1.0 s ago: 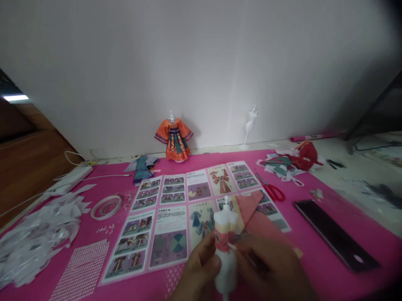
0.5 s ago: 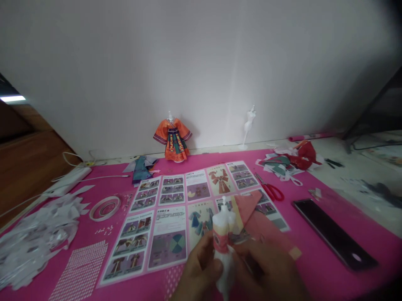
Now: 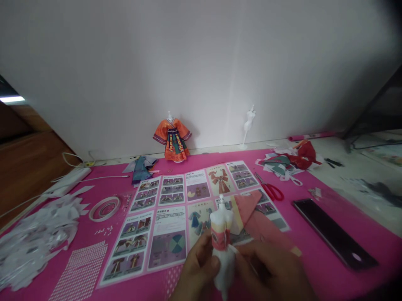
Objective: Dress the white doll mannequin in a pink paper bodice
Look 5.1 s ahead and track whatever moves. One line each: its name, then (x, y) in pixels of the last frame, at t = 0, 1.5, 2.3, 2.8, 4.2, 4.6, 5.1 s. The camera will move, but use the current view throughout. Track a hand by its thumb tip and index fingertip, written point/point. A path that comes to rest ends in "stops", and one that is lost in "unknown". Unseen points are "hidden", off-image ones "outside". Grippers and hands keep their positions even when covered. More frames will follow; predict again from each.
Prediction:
small white tape backing strip: (233, 249) (230, 249) (229, 243) (228, 244) (231, 239) (228, 236) (229, 234)
right hand: (239, 254)/(235, 266) (237, 255)/(234, 265) (234, 250)/(228, 257) (232, 251)/(229, 261) (236, 244)/(231, 252) (231, 242)/(230, 251) (232, 238)/(231, 248)

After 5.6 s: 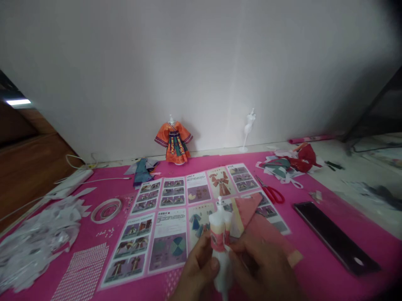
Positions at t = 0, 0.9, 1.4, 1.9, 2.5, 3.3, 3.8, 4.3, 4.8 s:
white doll mannequin with pink bodice: (221, 244) (212, 241) (220, 243) (225, 253) (228, 261) (225, 266) (226, 269) (228, 265) (232, 258)
small white tape backing strip: (227, 248) (233, 273) hidden hidden hidden hidden hidden hidden hidden
right hand: (233, 252)/(231, 262) (217, 287)/(223, 255) (224, 275)/(217, 251) (235, 275)/(228, 252) (231, 251)/(225, 239) (232, 254)/(226, 248) (228, 257)/(228, 253) (231, 246)/(231, 249) (237, 236)/(234, 239)

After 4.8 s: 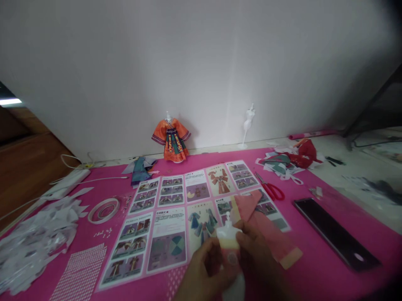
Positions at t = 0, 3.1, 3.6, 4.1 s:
white doll mannequin with pink bodice: (231, 258) (198, 134) stops
left hand: (238, 265)/(234, 250) (199, 136)/(198, 135) stops
right hand: (236, 235)/(234, 238) (241, 184)/(243, 190) (241, 180)/(240, 190) (238, 179)/(235, 188)

